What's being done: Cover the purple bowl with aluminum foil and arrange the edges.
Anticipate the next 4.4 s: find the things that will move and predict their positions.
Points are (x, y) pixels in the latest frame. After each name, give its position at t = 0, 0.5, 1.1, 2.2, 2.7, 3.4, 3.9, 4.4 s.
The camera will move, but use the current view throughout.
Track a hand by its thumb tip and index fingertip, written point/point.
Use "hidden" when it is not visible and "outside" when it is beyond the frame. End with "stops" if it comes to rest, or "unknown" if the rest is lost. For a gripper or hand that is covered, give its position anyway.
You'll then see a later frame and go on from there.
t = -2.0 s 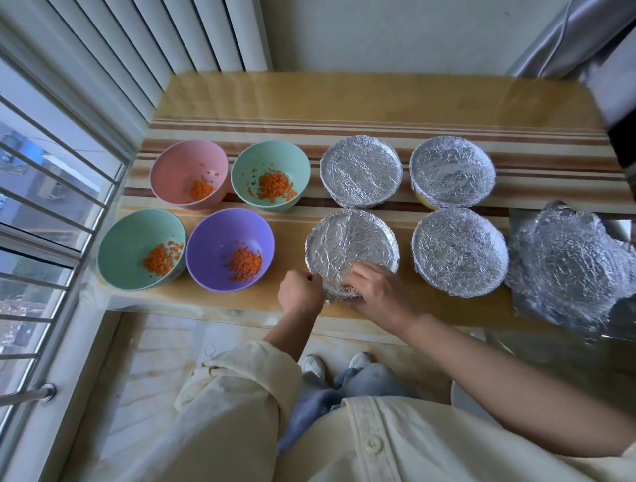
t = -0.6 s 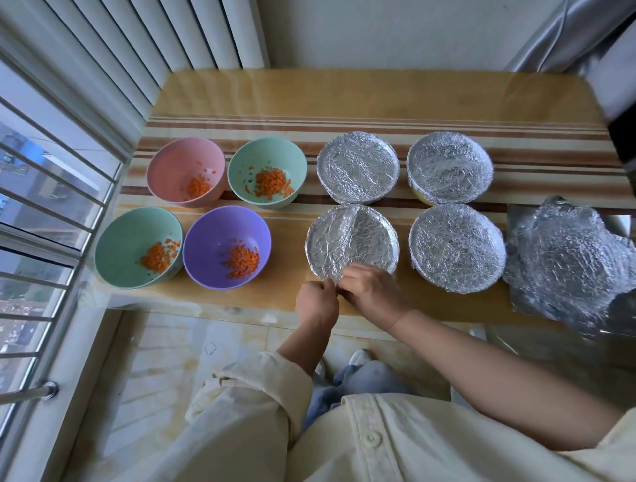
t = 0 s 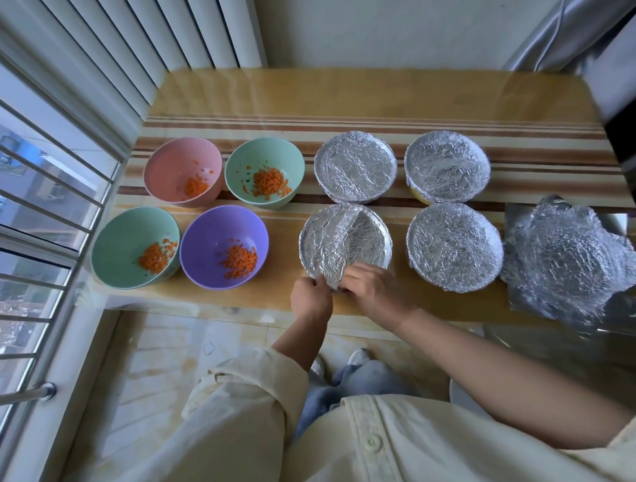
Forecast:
left hand: (319, 276)/(327, 296) (320, 277)/(330, 293) (318, 274)/(326, 281) (319, 266)/(320, 291) (314, 273)/(323, 294) (314, 273)/(326, 292) (309, 271)/(311, 294) (311, 275)/(319, 293)
right hand: (348, 288)/(346, 291) (345, 287)/(344, 290) (342, 290)/(341, 291) (345, 285)/(343, 287) (339, 284)/(341, 287) (331, 288)/(335, 285) (346, 288)/(344, 288) (341, 286)/(341, 287)

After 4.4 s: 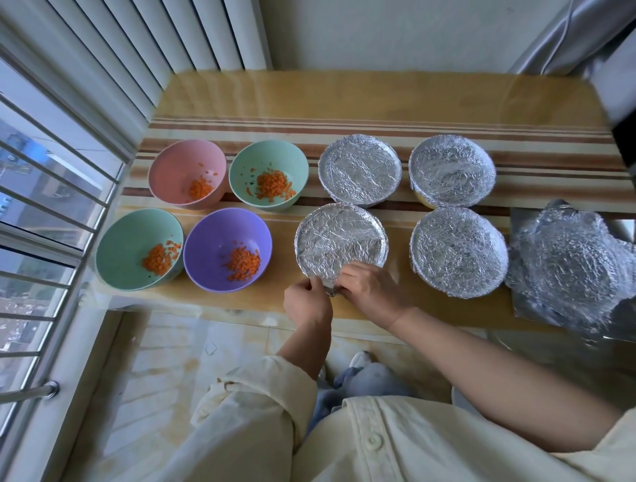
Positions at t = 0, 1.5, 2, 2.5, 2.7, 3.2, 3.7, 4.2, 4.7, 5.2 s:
foil-covered bowl: (341, 245) (336, 276) (339, 283) (335, 287) (339, 290) (342, 292) (331, 275) (331, 268) stops
left hand: (314, 279)/(322, 297) (291, 269)/(305, 265) (293, 256)/(307, 274) (291, 258)/(304, 270) (296, 254)/(305, 270) (305, 251)/(307, 271) (284, 251)/(297, 263) (281, 260)/(294, 264) (283, 264)/(295, 267) (284, 270)/(302, 279)
right hand: (344, 290)/(344, 291) (378, 251)/(371, 268) (356, 240)/(350, 231) (348, 238)/(343, 230) (342, 240)/(332, 239) (328, 246)/(320, 240) (356, 220)/(361, 237) (367, 242)/(366, 256) (376, 261)/(378, 276) (382, 264)/(382, 278)

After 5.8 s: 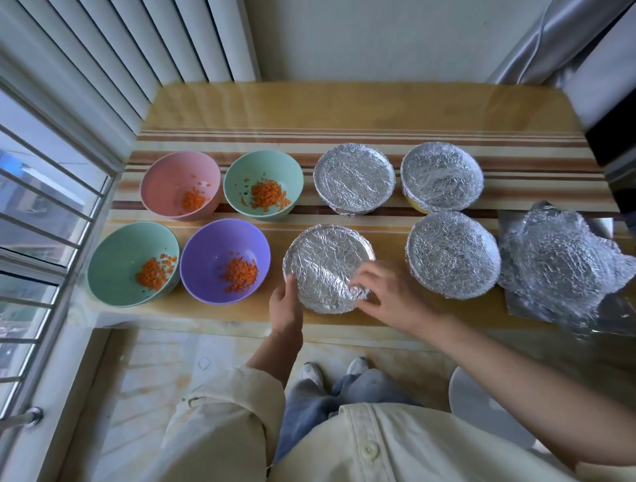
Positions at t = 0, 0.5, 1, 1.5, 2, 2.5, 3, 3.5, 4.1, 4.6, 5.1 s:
foil-covered bowl: (329, 268) (331, 264) (331, 262) (332, 261) (339, 260) (353, 261) (349, 260) (313, 256) (251, 255) (246, 262) (246, 262)
purple bowl with diced carrot: (225, 261) (225, 261) (225, 261) (225, 261) (225, 261) (225, 261) (225, 260) (211, 300) (172, 343) (233, 368) (330, 307)
left hand: (293, 272)/(304, 279) (307, 283)/(315, 295) (298, 287)/(307, 286) (305, 277)/(312, 282) (307, 266)/(315, 265) (317, 262)/(329, 268) (234, 291)/(224, 286) (199, 342)/(199, 329) (151, 390)/(158, 374) (190, 396)/(207, 375) (291, 325)/(296, 312)
right hand: (354, 300)/(351, 284) (326, 312)/(328, 312) (374, 248)/(372, 236) (377, 245)/(370, 240) (383, 261)/(382, 269) (384, 263)/(380, 272) (378, 264)/(376, 264) (338, 264)/(336, 265) (271, 268)/(275, 272) (277, 337)/(281, 341) (369, 287)/(375, 295)

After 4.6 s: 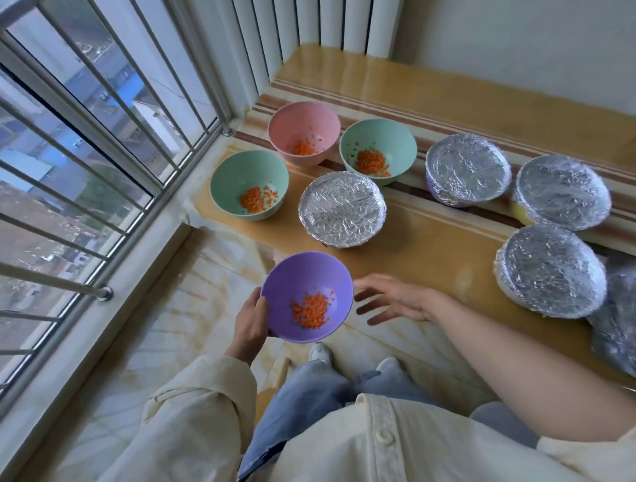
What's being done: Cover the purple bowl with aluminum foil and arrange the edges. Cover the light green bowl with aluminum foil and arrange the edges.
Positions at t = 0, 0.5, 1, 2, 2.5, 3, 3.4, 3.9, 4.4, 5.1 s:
purple bowl with diced carrot: (307, 296) (411, 275) (427, 251) (424, 243) stops
crinkled foil sheet: (618, 318) (618, 318) (618, 318) (618, 318) outside outside (635, 332) (634, 342) (626, 349) outside
stack of foil sheets: (619, 325) (619, 325) (619, 325) (619, 325) (619, 325) outside outside outside outside outside
left hand: (269, 304)/(281, 295) (371, 278)/(376, 270) (392, 266)/(401, 258) (567, 297)/(589, 309) outside/(621, 300) (618, 304)/(600, 307) (622, 308)/(605, 309) outside/(632, 305) outside/(614, 313) outside
right hand: (354, 285)/(353, 291) (456, 270)/(459, 279) (461, 265)/(462, 248) (633, 321)/(630, 311) outside outside outside outside outside outside

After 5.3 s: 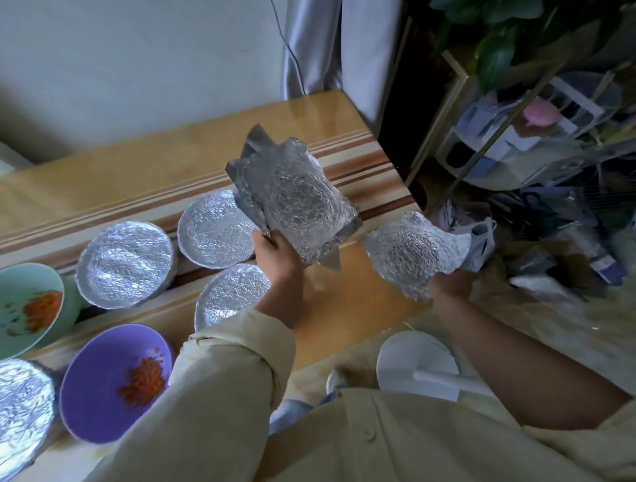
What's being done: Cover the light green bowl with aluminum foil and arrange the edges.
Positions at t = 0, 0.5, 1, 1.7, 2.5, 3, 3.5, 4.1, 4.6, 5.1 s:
square crinkled foil sheet: (297, 199) (321, 195) (362, 260) (352, 264) (362, 242) (272, 274) (119, 374) (118, 391) (141, 403) (142, 401)
crinkled foil sheet: (414, 253) (374, 280) hidden hidden hidden hidden hidden hidden hidden hidden
stack of foil sheets: (293, 202) (324, 205) (364, 266) stops
left hand: (268, 235)/(273, 236) (293, 245)/(297, 246) (322, 284)/(324, 280) (326, 294)/(326, 285) (319, 243)/(313, 244) (221, 287)/(222, 291) (43, 406)/(64, 416) (55, 412)/(68, 414) (80, 420)/(90, 423) (88, 416)/(94, 435)
right hand: (442, 275)/(472, 277) (411, 271)/(423, 280) (446, 259)/(419, 267) (388, 283)/(408, 279) (406, 260)/(408, 256) (314, 262)/(328, 275) (155, 347)/(182, 347) (166, 357)/(169, 374) (189, 369)/(190, 385) (187, 370)/(193, 382)

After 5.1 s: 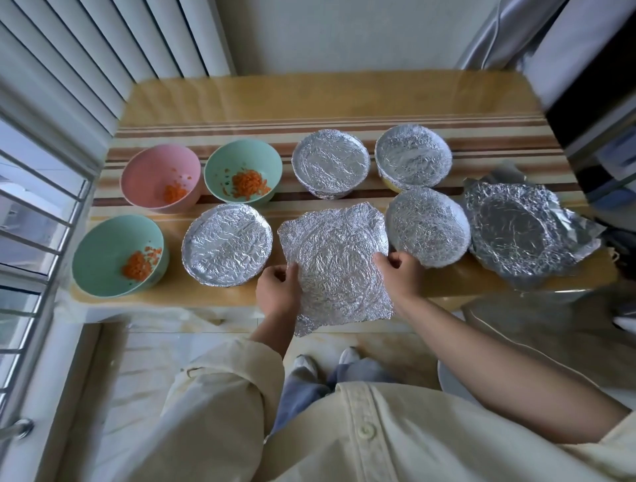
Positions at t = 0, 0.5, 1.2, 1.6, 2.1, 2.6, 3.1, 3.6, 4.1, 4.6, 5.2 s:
left hand: (294, 262)/(294, 278) (285, 261)/(292, 273) (298, 262)/(288, 256) (343, 278)/(319, 244) (332, 263)/(311, 239) (317, 259)/(303, 237) (303, 251)/(299, 238) (290, 271)/(293, 268) (326, 260)/(319, 235) (311, 242)/(312, 230) (287, 262)/(288, 255)
right hand: (376, 254)/(381, 265) (383, 249)/(387, 269) (386, 250)/(384, 265) (387, 252)/(391, 238) (340, 254)/(357, 230) (353, 249)/(360, 230) (367, 247)/(362, 252) (346, 228)/(348, 215) (353, 260)/(363, 240) (359, 258)/(371, 241) (342, 229)/(342, 222)

